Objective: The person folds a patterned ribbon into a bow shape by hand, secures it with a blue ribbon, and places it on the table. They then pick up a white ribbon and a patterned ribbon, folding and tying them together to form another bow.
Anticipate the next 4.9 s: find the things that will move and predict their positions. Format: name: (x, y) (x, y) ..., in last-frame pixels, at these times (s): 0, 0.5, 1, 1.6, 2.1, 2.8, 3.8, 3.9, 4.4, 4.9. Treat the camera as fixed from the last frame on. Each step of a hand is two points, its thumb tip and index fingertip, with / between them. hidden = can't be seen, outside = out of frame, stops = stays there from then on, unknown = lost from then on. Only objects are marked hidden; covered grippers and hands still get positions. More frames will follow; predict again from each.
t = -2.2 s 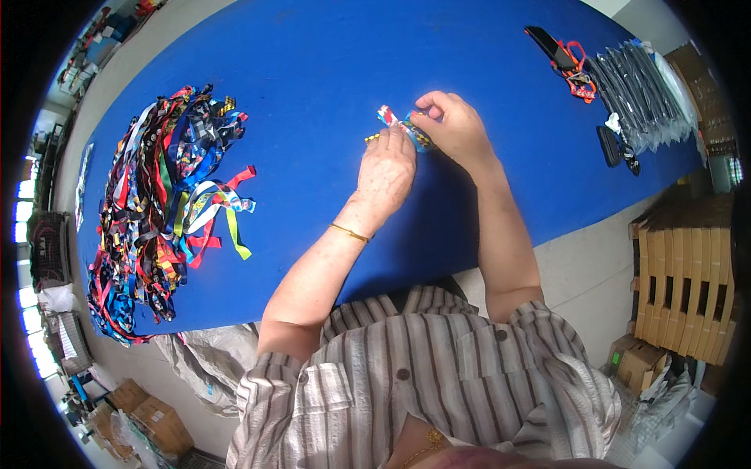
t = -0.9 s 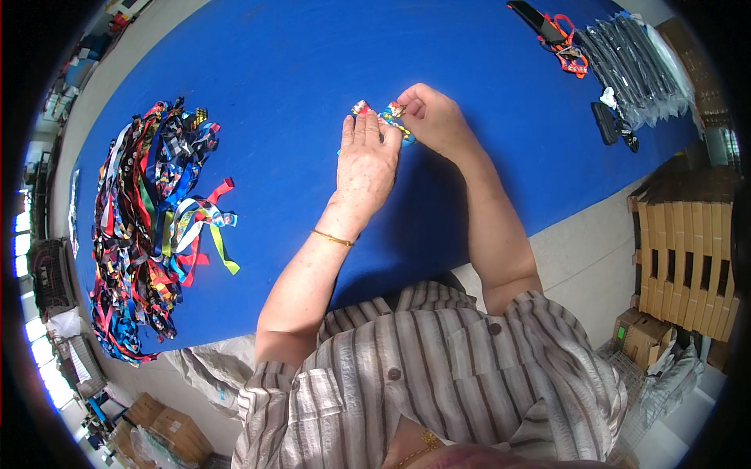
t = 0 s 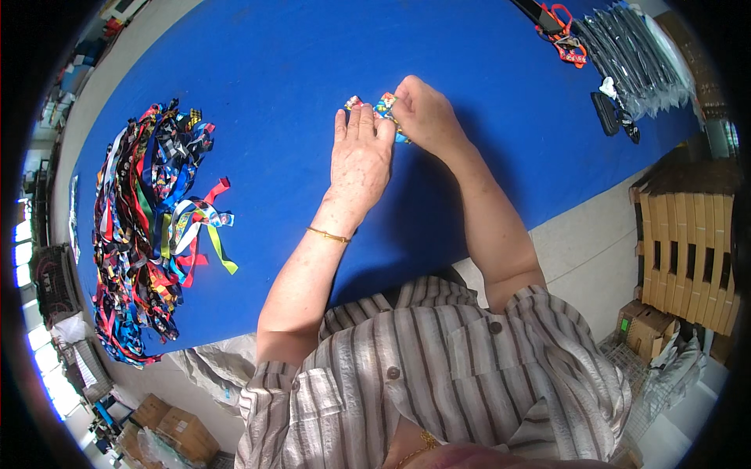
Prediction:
left hand: (379, 138)/(378, 120) (377, 141)/(378, 116) (379, 146)/(380, 120) (354, 158)/(358, 141) (387, 193)/(381, 182) (401, 196)/(387, 198) (397, 190)/(383, 197) (396, 191)/(382, 197) (399, 190)/(385, 196) (312, 217)/(327, 219)
right hand: (396, 100)/(404, 97) (387, 102)/(400, 104) (385, 101)/(400, 101) (425, 62)/(423, 71) (411, 75)/(418, 96) outside/(390, 391) (206, 389)/(300, 351) (214, 397)/(298, 360) (264, 425)/(321, 383) (173, 181)/(203, 201)

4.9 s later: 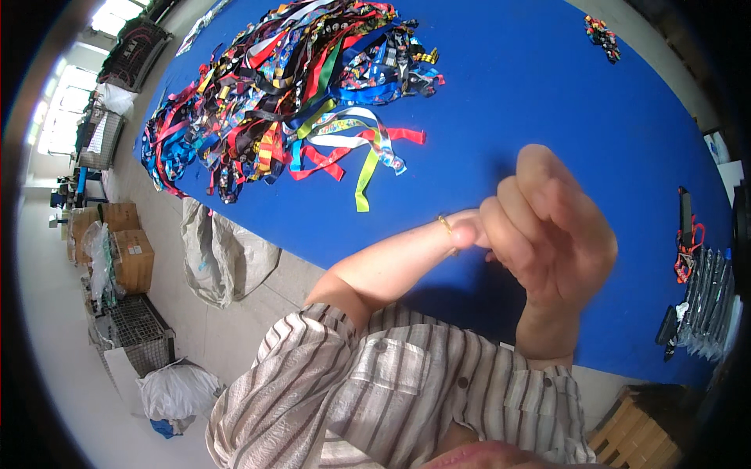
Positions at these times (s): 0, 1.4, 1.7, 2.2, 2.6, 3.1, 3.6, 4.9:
left hand: (494, 244)/(494, 252) (536, 270)/(522, 264) (536, 272)/(522, 266) (535, 269)/(521, 263) (527, 278)/(518, 267) (540, 271)/(531, 261) (534, 274)/(523, 266) (537, 272)/(526, 266)
right hand: (570, 184)/(558, 217) (611, 426)/(594, 419) (618, 425)/(603, 422) (646, 397)/(602, 410) (543, 158)/(541, 193) (535, 138)/(532, 168) (536, 202)/(525, 215) (620, 467)/(613, 466)

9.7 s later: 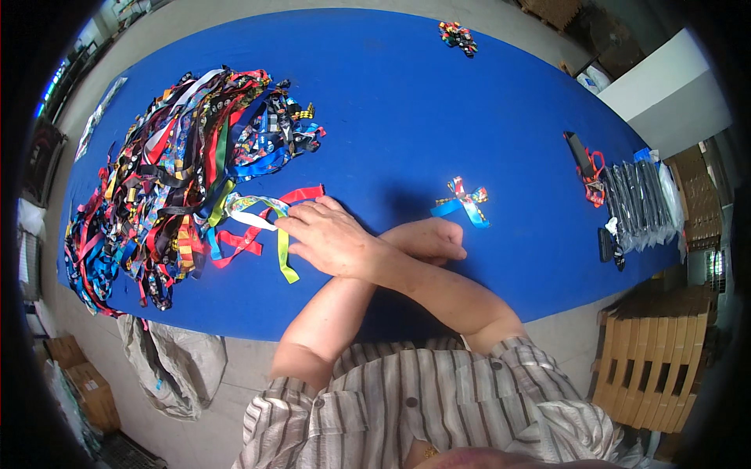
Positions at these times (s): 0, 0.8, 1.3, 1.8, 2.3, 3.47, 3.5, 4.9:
white ribbon with blue patterned side: (258, 206) (260, 200) (253, 205) (266, 197) (379, 224) (465, 260) (466, 260) (431, 187)
left hand: (465, 255)/(447, 257) (471, 249)/(460, 252) (470, 248)/(456, 251) (471, 248)/(456, 250) (455, 218)/(449, 234) (456, 253)/(454, 257) (455, 254)/(453, 257) (411, 185)/(417, 164)
right hand: (297, 248)/(283, 226) (297, 207)/(292, 193) (289, 201)/(287, 195) (304, 194)/(288, 185) (454, 153)/(444, 143) (513, 249)/(510, 232) (503, 248)/(501, 230) (438, 179)/(420, 185)

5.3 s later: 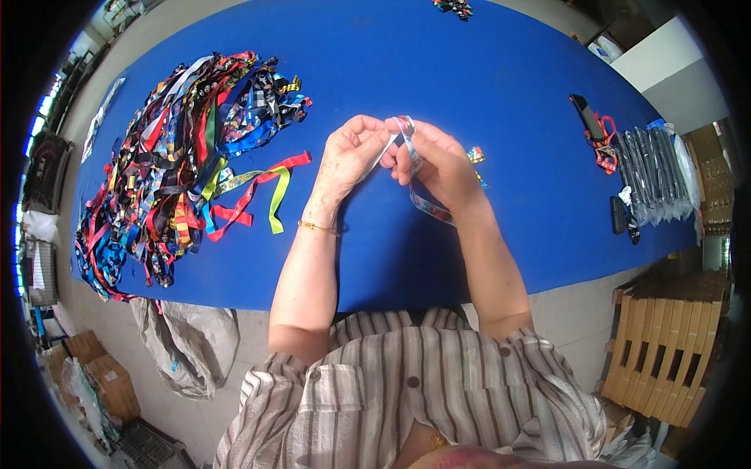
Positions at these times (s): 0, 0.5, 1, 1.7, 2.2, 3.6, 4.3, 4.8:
white ribbon with blue patterned side: (406, 134) (409, 155) (412, 160) (396, 145) (384, 139) (395, 147) (397, 150) (390, 145)
left hand: (386, 131)/(389, 129) (403, 152)/(402, 153) (409, 159)/(411, 155) (388, 135)/(387, 145) (373, 124)/(381, 129) (380, 138)/(396, 130) (393, 141)/(396, 147) (369, 122)/(378, 123)
right hand: (417, 132)/(390, 129) (414, 140)/(399, 133) (412, 142)/(404, 137) (413, 146)/(411, 134) (395, 161)/(390, 159) (414, 141)/(403, 158) (409, 153)/(397, 167) (415, 146)/(403, 154)

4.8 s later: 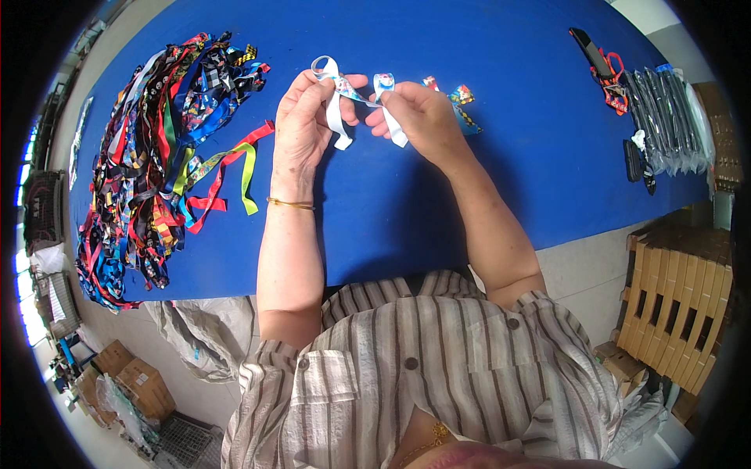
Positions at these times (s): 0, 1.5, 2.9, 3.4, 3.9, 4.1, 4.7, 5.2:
white ribbon with blue patterned side: (357, 97) (366, 107) (372, 100) (371, 100) (361, 98) (361, 98) (346, 111) (375, 115)
left hand: (326, 76)/(338, 75) (352, 95)/(361, 95) (351, 84)/(358, 91) (351, 91)/(356, 89) (354, 100)/(351, 96) (355, 96)/(353, 95) (359, 104)/(355, 100) (374, 98)/(370, 100)
right hand: (386, 93)/(375, 104) (384, 91)/(372, 107) (391, 86)/(380, 98) (388, 91)/(377, 109) (374, 98)/(371, 109) (373, 101)/(370, 102) (371, 113)/(373, 113) (380, 95)/(384, 114)

